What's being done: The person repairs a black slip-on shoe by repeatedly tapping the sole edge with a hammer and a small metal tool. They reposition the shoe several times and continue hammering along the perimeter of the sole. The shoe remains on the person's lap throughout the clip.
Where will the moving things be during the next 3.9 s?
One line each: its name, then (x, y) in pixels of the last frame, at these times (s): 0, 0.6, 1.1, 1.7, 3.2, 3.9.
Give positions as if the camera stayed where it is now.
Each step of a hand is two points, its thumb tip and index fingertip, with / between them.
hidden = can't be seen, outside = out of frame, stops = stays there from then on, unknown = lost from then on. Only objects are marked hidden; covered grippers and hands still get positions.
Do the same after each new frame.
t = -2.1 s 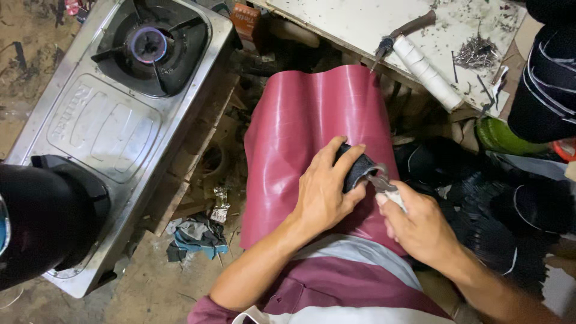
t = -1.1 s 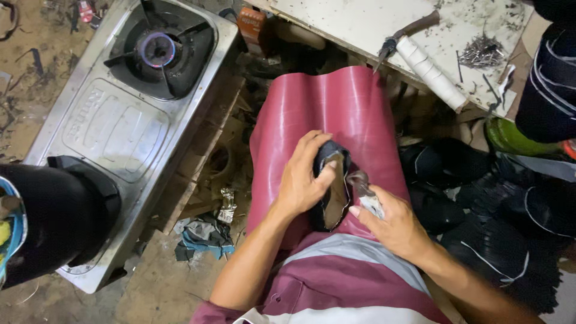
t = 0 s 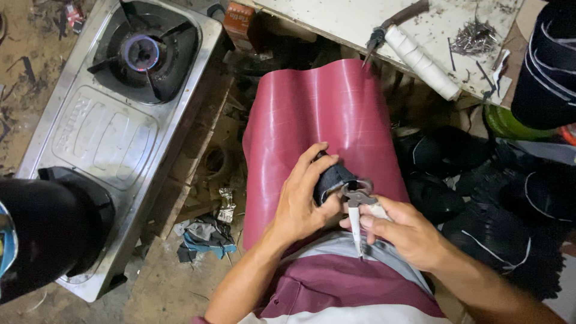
black slip-on shoe on a wooden last: (333, 183) (338, 189) (356, 202) (363, 223) (318, 118) (324, 118)
metal pincers with white-wrapped handles: (360, 209) (372, 215) (391, 230) (412, 246) (337, 150) (335, 148)
left hand: (334, 195)/(332, 158) (341, 202)/(341, 163) (360, 226)/(357, 172) (362, 233)/(367, 192) (304, 141)/(309, 116) (322, 125)/(323, 103)
right hand: (370, 216)/(353, 206) (375, 220)/(369, 227) (391, 244)/(376, 228) (401, 248)/(400, 243) (340, 155)/(337, 137) (342, 155)/(343, 147)

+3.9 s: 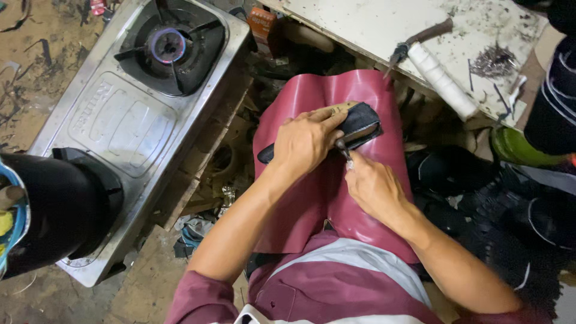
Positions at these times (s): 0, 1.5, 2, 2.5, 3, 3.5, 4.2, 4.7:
black slip-on shoe on a wooden last: (340, 129) (340, 130) (339, 130) (337, 129) (344, 129) (343, 130) (325, 129) (329, 130)
metal pincers with white-wrapped handles: (347, 158) (369, 158) (375, 165) (373, 157) (375, 152) (369, 138) (328, 180) (327, 171)
left hand: (338, 135)/(341, 114) (344, 146)/(353, 117) (340, 146)/(353, 117) (342, 146)/(349, 120) (349, 130)/(347, 106) (349, 129)/(348, 104) (298, 169)/(298, 142) (307, 158)/(312, 136)
right hand: (354, 167)/(355, 158) (372, 171)/(368, 154) (375, 173)/(366, 159) (377, 168)/(372, 142) (372, 158)/(378, 154) (369, 144)/(375, 146) (333, 192)/(320, 180) (338, 184)/(331, 160)

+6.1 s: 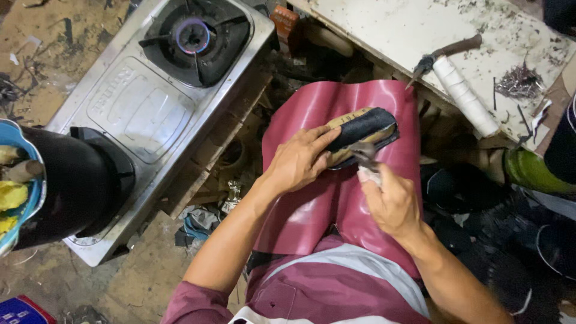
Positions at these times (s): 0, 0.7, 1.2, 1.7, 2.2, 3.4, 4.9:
black slip-on shoe on a wooden last: (351, 138) (340, 135) (341, 131) (368, 121) (350, 142) (359, 142) (369, 144)
metal pincers with white-wrapped handles: (368, 167) (357, 173) (342, 168) (346, 195) (365, 188) (352, 186) (374, 183)
left hand: (326, 158)/(334, 130) (315, 165)/(316, 124) (315, 161)/(316, 119) (369, 136)/(371, 97) (327, 161)/(312, 131) (335, 164)/(342, 137) (351, 161)/(362, 130)
right hand: (364, 174)/(369, 169) (349, 174)/(353, 166) (338, 171)/(345, 168) (345, 201)/(352, 199) (353, 203)/(350, 203) (352, 192)/(351, 175) (380, 195)/(379, 177)

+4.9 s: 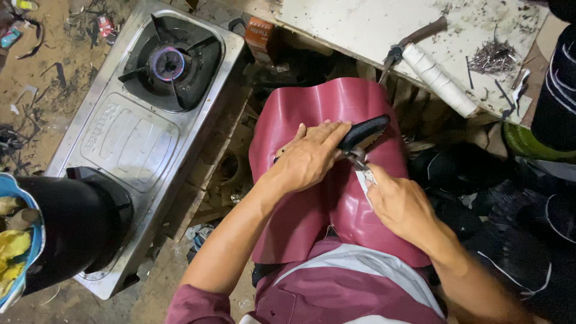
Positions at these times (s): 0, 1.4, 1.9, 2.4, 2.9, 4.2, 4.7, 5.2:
black slip-on shoe on a wooden last: (353, 137) (330, 130) (331, 129) (324, 203) (343, 211) (338, 212) (338, 206) (350, 204)
metal pincers with white-wrapped handles: (364, 175) (337, 159) (361, 152) (382, 176) (374, 201) (354, 198) (362, 189) (372, 172)
left hand: (338, 156)/(344, 124) (286, 158)/(286, 135) (287, 156)/(287, 134) (308, 177)/(308, 152) (331, 161)/(348, 157) (334, 166)/(340, 168) (335, 175)/(342, 155) (359, 187)/(363, 142)
right hand: (371, 186)/(368, 168) (339, 166)/(343, 160) (350, 158)/(356, 151) (376, 185)/(376, 190) (381, 216)/(362, 211) (360, 204)/(366, 197) (360, 201)/(365, 208) (402, 194)/(383, 164)

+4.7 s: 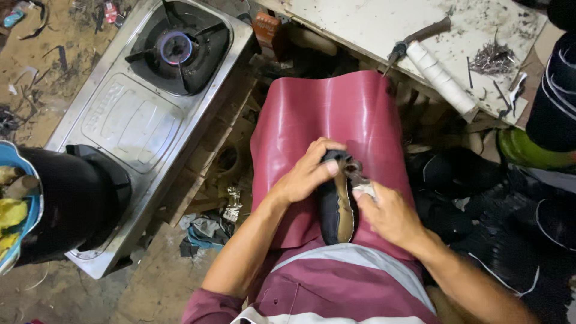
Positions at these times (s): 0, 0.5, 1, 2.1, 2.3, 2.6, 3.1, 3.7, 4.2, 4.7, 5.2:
black slip-on shoe on a wooden last: (337, 200) (349, 199) (347, 198) (347, 200) (347, 204) (349, 202) (348, 204) (343, 210) (342, 199) (337, 197) (310, 141)
metal pincers with white-wrapped handles: (361, 184) (372, 168) (381, 181) (371, 183) (377, 185) (373, 185) (373, 189) (363, 190) (355, 182) (380, 206) (327, 166)
left hand: (336, 169)/(343, 150) (358, 182)/(365, 138) (359, 173)/(364, 140) (356, 169)/(366, 146) (358, 174)/(365, 152) (358, 173)/(370, 150) (355, 174)/(365, 154) (341, 179)/(352, 163) (328, 144)/(343, 152) (322, 141)/(338, 149) (280, 137)/(284, 118)
right hand: (359, 196)/(363, 204) (400, 190)/(383, 161) (382, 192)/(380, 169) (380, 193)/(385, 159) (376, 203)/(375, 165) (379, 200)/(382, 165) (377, 204)/(378, 173) (364, 197)/(372, 195) (363, 192)/(365, 182) (359, 203)/(361, 191) (329, 182)/(333, 181)

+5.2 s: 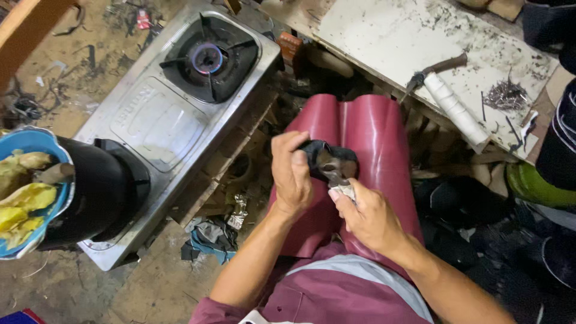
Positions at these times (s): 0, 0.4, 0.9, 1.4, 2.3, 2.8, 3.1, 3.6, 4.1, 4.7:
black slip-on shoe on a wooden last: (328, 160) (331, 171) (334, 171) (336, 176) (340, 161) (347, 155) (347, 156) (347, 160) (346, 157) (347, 153)
metal pincers with white-wrapped handles: (340, 185) (353, 195) (332, 194) (330, 201) (361, 250) (367, 254) stops
hammer with white-wrapped handle: (445, 99) (445, 99) (445, 99) (445, 99) (445, 99) (445, 99) (438, 88) (337, 176) (375, 197) (341, 176)
left hand: (301, 154)/(305, 137) (320, 180)/(321, 160) (319, 179)/(321, 158) (318, 183)/(321, 166) (291, 157)/(300, 146) (321, 178)/(316, 147) (323, 179)/(313, 147) (321, 182)/(303, 145) (319, 180)/(301, 145) (318, 171)/(303, 138)
right hand: (341, 201)/(344, 201) (351, 201)/(343, 186) (344, 206)/(341, 173) (333, 216)/(335, 184) (372, 252)/(372, 225) (418, 138)/(425, 119) (430, 103)/(440, 86) (335, 197)/(338, 180) (342, 206)/(343, 191) (339, 194)/(342, 177)

